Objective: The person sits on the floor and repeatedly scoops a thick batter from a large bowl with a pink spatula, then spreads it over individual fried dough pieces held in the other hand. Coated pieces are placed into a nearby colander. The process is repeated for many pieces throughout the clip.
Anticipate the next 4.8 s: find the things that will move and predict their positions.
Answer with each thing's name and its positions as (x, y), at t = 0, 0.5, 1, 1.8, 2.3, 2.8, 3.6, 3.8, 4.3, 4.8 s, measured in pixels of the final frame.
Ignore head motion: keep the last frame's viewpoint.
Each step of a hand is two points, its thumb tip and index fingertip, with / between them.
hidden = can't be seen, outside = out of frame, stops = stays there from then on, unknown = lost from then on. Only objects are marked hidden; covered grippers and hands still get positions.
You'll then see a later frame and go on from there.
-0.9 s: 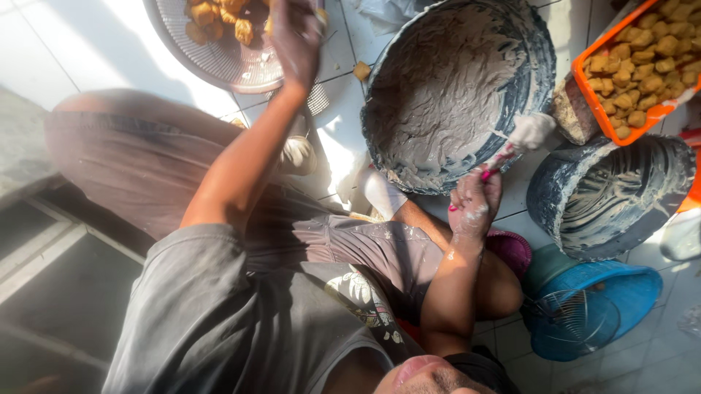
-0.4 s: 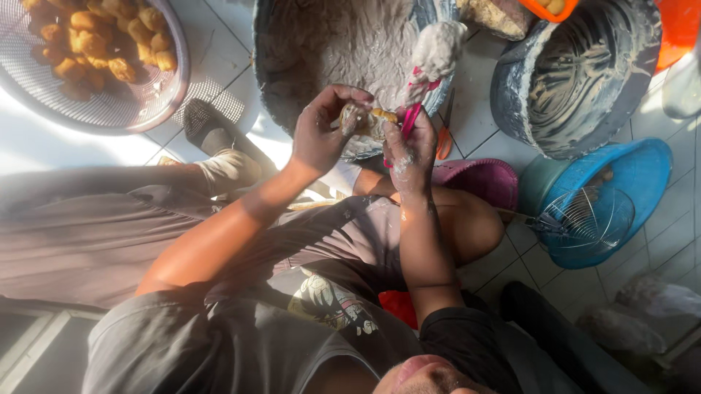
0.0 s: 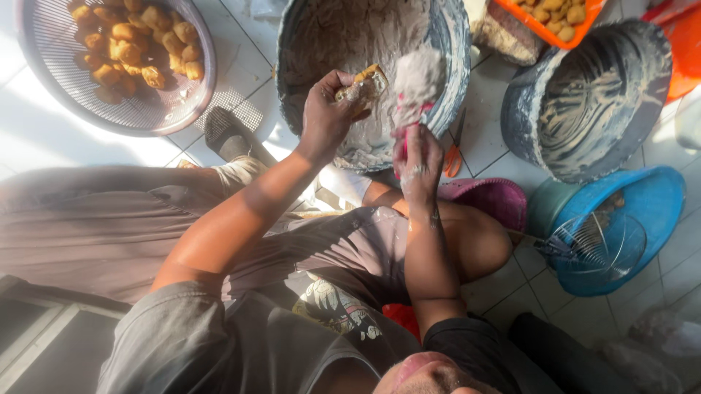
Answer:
pink spatula: (409, 115) (410, 122) (419, 119) (396, 119) (402, 110) (413, 108) (400, 70) (405, 67) (389, 73) (418, 109)
golden fried dough piece: (365, 83) (384, 106) (388, 102) (383, 92) hidden hidden hidden hidden hidden hidden
golden fried dough piece: hidden hidden hidden hidden hidden hidden hidden (164, 83) (353, 119) (378, 144)
left hand: (365, 88)/(363, 90) (390, 130)/(397, 79) (376, 142)/(392, 78) (388, 105)/(375, 54) unknown
right hand: (410, 128)/(395, 136) (405, 139)/(406, 129) (418, 140)/(415, 130) (404, 139)/(401, 129) (409, 138)/(400, 135) (411, 110)/(406, 107) (398, 40)/(393, 34) (401, 53)/(401, 44) (368, 104)/(376, 97) (389, 139)/(397, 134)

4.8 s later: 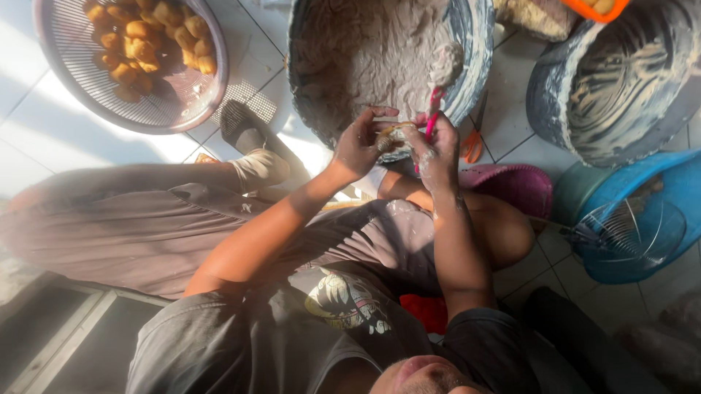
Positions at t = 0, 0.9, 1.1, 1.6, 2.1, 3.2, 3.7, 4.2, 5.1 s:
pink spatula: (436, 96) (422, 108) (417, 109) (440, 109) (427, 116) (435, 101) (415, 98) (416, 89) (453, 69)
golden fried dough piece: (394, 134) (390, 91) (397, 102) (399, 83) (395, 98) hidden hidden hidden hidden
left hand: (392, 136)/(394, 116) (391, 97)/(389, 84) (399, 112)/(401, 82) (384, 119)/(394, 65) (393, 123)/(392, 81) unknown
right hand: (406, 129)/(414, 123) (422, 123)/(401, 129) (418, 127)/(406, 126) (437, 124)/(436, 121) (428, 139)/(420, 132) (436, 109)/(414, 112) (409, 86)/(407, 86) (421, 61)/(414, 62) (447, 87)/(445, 79)

